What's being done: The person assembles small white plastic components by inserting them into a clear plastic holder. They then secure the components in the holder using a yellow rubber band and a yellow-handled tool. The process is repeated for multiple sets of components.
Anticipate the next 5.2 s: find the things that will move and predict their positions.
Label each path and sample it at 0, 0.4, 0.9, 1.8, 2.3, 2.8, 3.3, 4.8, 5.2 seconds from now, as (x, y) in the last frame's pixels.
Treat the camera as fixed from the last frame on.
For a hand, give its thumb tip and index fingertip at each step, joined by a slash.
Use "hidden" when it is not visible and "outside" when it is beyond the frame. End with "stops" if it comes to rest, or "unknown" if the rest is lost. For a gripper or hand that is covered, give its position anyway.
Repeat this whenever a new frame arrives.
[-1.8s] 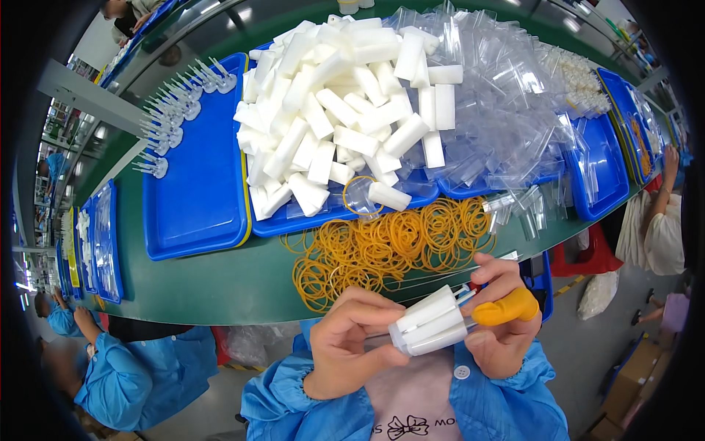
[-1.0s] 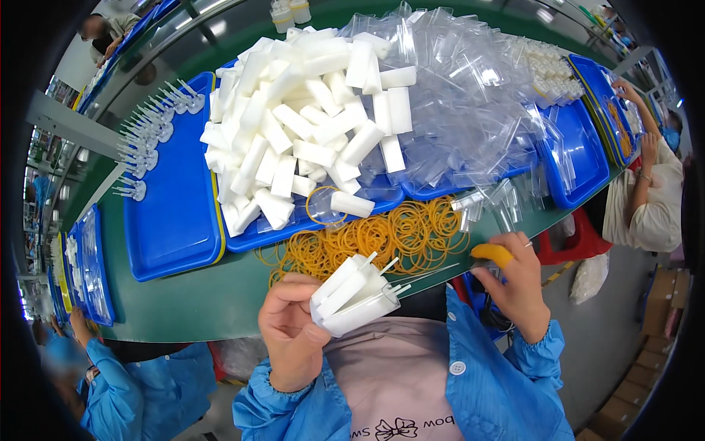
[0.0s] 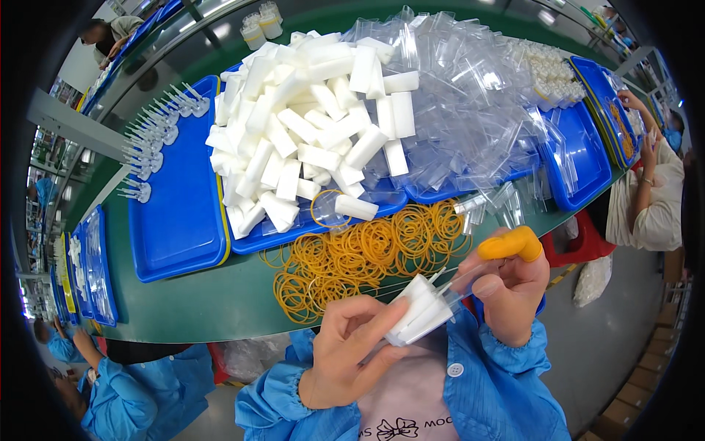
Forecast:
clear holder with white components: (416, 312) (414, 310) (400, 308) (388, 304) (385, 301) (383, 299) (372, 301) (406, 305) (421, 313)
clear plastic sleeve: (467, 282) (454, 301) (445, 308) hidden hidden hidden hidden hidden hidden
clear plastic sleeve: hidden hidden hidden hidden (505, 207) (503, 213) (490, 250) (466, 281) (478, 283)
left hand: (408, 351)/(398, 308) (405, 348)/(388, 302) (380, 342)/(363, 291) (363, 338)/(345, 290) (359, 336)/(344, 287) (357, 333)/(343, 286) (349, 326)/(333, 281) (393, 342)/(380, 299) (410, 351)/(397, 307)
right hand: (468, 284)/(483, 245) (471, 300)/(474, 263) (450, 312)/(463, 292) (490, 214)/(511, 199) (500, 235)/(512, 219) (507, 237)/(516, 219) (510, 244)/(513, 216) (463, 299)/(472, 261) (491, 285)/(502, 238)

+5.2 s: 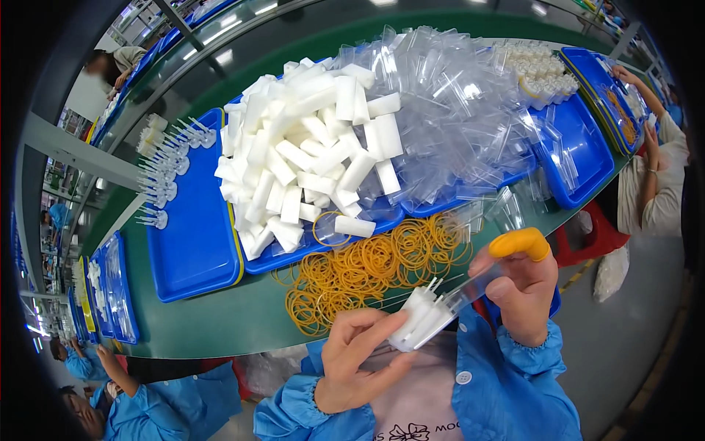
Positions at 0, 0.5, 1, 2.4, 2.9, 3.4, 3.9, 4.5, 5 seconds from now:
clear holder with white components: (422, 320) (422, 315) (423, 315) (390, 307) (392, 303) (392, 304) (398, 305) (416, 311) (419, 312)
clear plastic sleeve: (471, 289) (449, 296) (448, 294) hidden hidden hidden hidden hidden hidden
clear plastic sleeve: hidden hidden hidden hidden hidden hidden (516, 251) (468, 288) (459, 296)
left hand: (413, 356)/(397, 315) (416, 353)/(401, 310) (411, 349)/(406, 314) (364, 340)/(351, 302) (364, 334)/(353, 297) (365, 335)/(353, 297) (378, 340)/(358, 302) (405, 347)/(384, 324) (404, 349)/(413, 318)
right hand: (484, 290)/(493, 244) (466, 291)/(473, 246) (457, 303)/(460, 261) (493, 222)/(503, 202) (504, 220)/(513, 202) (486, 214)/(491, 194) (527, 252)/(529, 222) (485, 272)/(484, 261) (471, 285)/(472, 270)

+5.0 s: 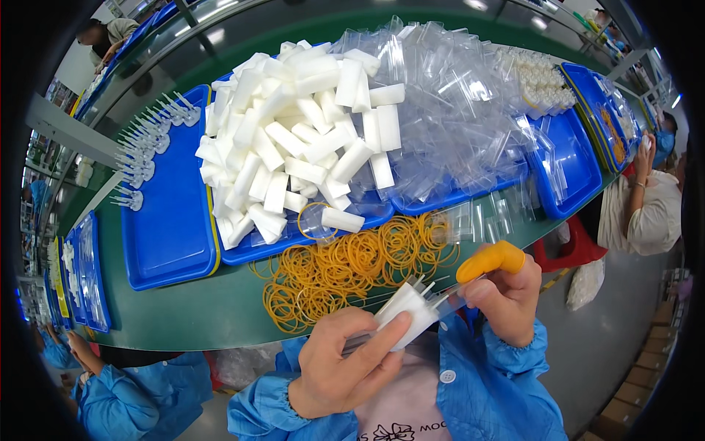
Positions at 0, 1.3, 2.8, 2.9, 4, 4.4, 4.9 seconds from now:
clear holder with white components: (405, 315) (415, 345) (403, 316) (402, 316) (408, 315) (412, 317) (413, 318)
clear plastic sleeve: (449, 301) (443, 344) (479, 296) (467, 300) (464, 297) (467, 299) (459, 313)
left hand: (387, 352)/(401, 322) (393, 381)/(380, 335) (393, 356)/(369, 299) (395, 358)/(371, 303) (401, 356)/(389, 306) (404, 358)/(404, 315) (401, 357)/(408, 322)
right hand: (463, 290)/(463, 275) (431, 362)/(449, 352) (493, 299)/(500, 271) (483, 307)/(495, 263) (484, 302)/(487, 261) (476, 309)/(490, 269) (472, 327)/(486, 290)

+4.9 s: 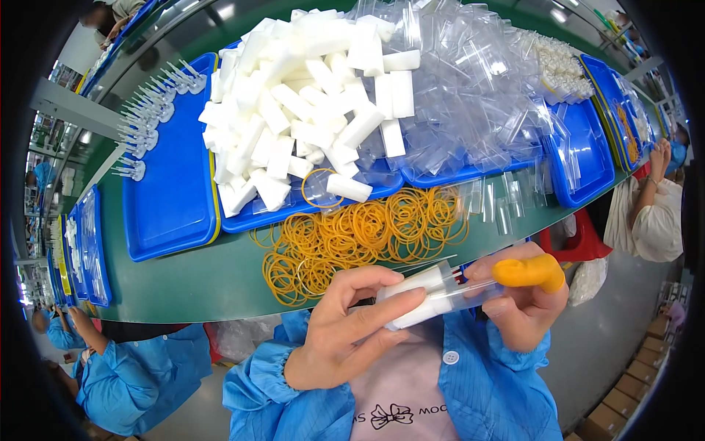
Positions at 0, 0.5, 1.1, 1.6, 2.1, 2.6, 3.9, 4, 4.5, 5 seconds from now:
clear holder with white components: (419, 297) (424, 328) (408, 317) (364, 308) (329, 292) (408, 362) (401, 315) (338, 296) (259, 275) (369, 300)
clear plastic sleeve: (468, 294) (442, 315) hidden hidden hidden hidden hidden hidden hidden hidden
yellow rubber band: hidden hidden hidden hidden (444, 217) (461, 314) (345, 319) (337, 319) (254, 265) (360, 320)
long metal tweezers: (410, 267) (410, 267) (410, 267) (410, 267) (410, 267) (410, 267) (410, 267) (410, 267) (410, 267) (503, 273)
left hand: (403, 337)/(414, 300) (413, 342)/(425, 269) (396, 313)/(431, 281) (366, 323)/(402, 259) (360, 325)/(364, 270) (420, 391)/(433, 354) (411, 303)/(410, 247) (377, 320)/(383, 276) (203, 283)/(266, 230) (399, 333)/(392, 276)
right hand: (480, 311)/(498, 272) (456, 330)/(451, 291) (407, 355)/(403, 289) (431, 325)/(453, 245) (445, 223)/(452, 215) (479, 299)/(457, 283) (394, 329)/(394, 288) (415, 318)/(425, 285) (428, 285)/(435, 273) (493, 285)/(482, 271)

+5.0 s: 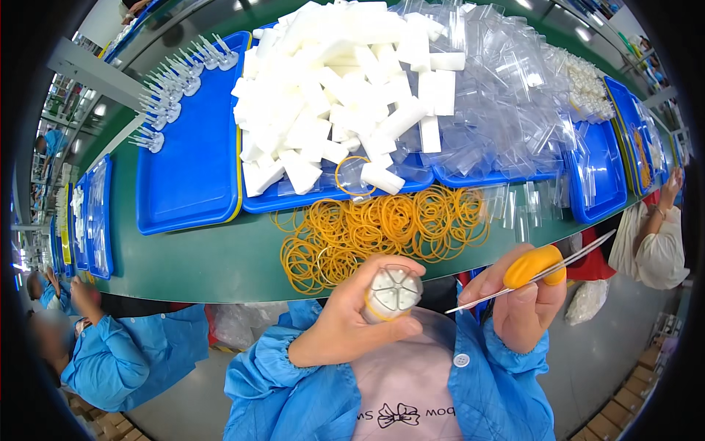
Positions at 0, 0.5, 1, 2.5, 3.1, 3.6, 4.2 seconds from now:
clear holder with white components: (392, 293) (402, 296) (398, 295) (401, 307) (394, 306) (273, 270) (291, 264)
yellow rubber band: (381, 313) (388, 311) (387, 314) (402, 314) (394, 317) (273, 272) (292, 269)
long metal tweezers: (531, 273) (504, 275) (512, 233) (504, 217) (490, 234) (399, 285) (389, 276)
left hand: (419, 329)/(416, 271) (428, 328)/(425, 273) (426, 331)/(424, 276) (393, 317)/(420, 273) (376, 300)/(417, 270) (211, 268)/(272, 223) (227, 251)/(300, 219)
right hand: (518, 286)/(509, 271) (450, 294)/(450, 278) (493, 249)/(478, 236) (483, 241)/(464, 226) (479, 246)/(462, 228) (444, 290)/(442, 279) (433, 281)/(440, 275)

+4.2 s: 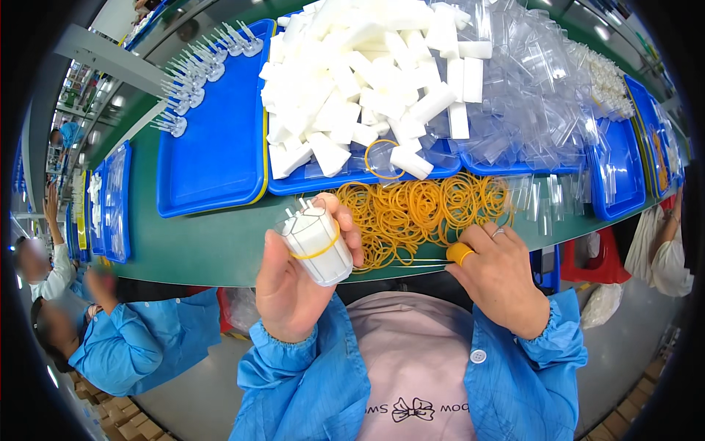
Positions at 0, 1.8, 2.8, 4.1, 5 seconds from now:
clear holder with white components: (317, 245) (422, 281) (432, 270) (445, 267) (465, 293)
yellow rubber band: (318, 249) (424, 278) (432, 270) (440, 275) (617, 214)
left hand: (252, 229)/(328, 199) (401, 275)/(436, 234) (421, 271)/(434, 222) (439, 276)/(445, 225) (442, 303)/(478, 265)
right hand: (456, 270)/(464, 263) (429, 313)/(433, 246) (438, 301)/(451, 243) (444, 292)/(456, 244) (473, 349)/(491, 239)

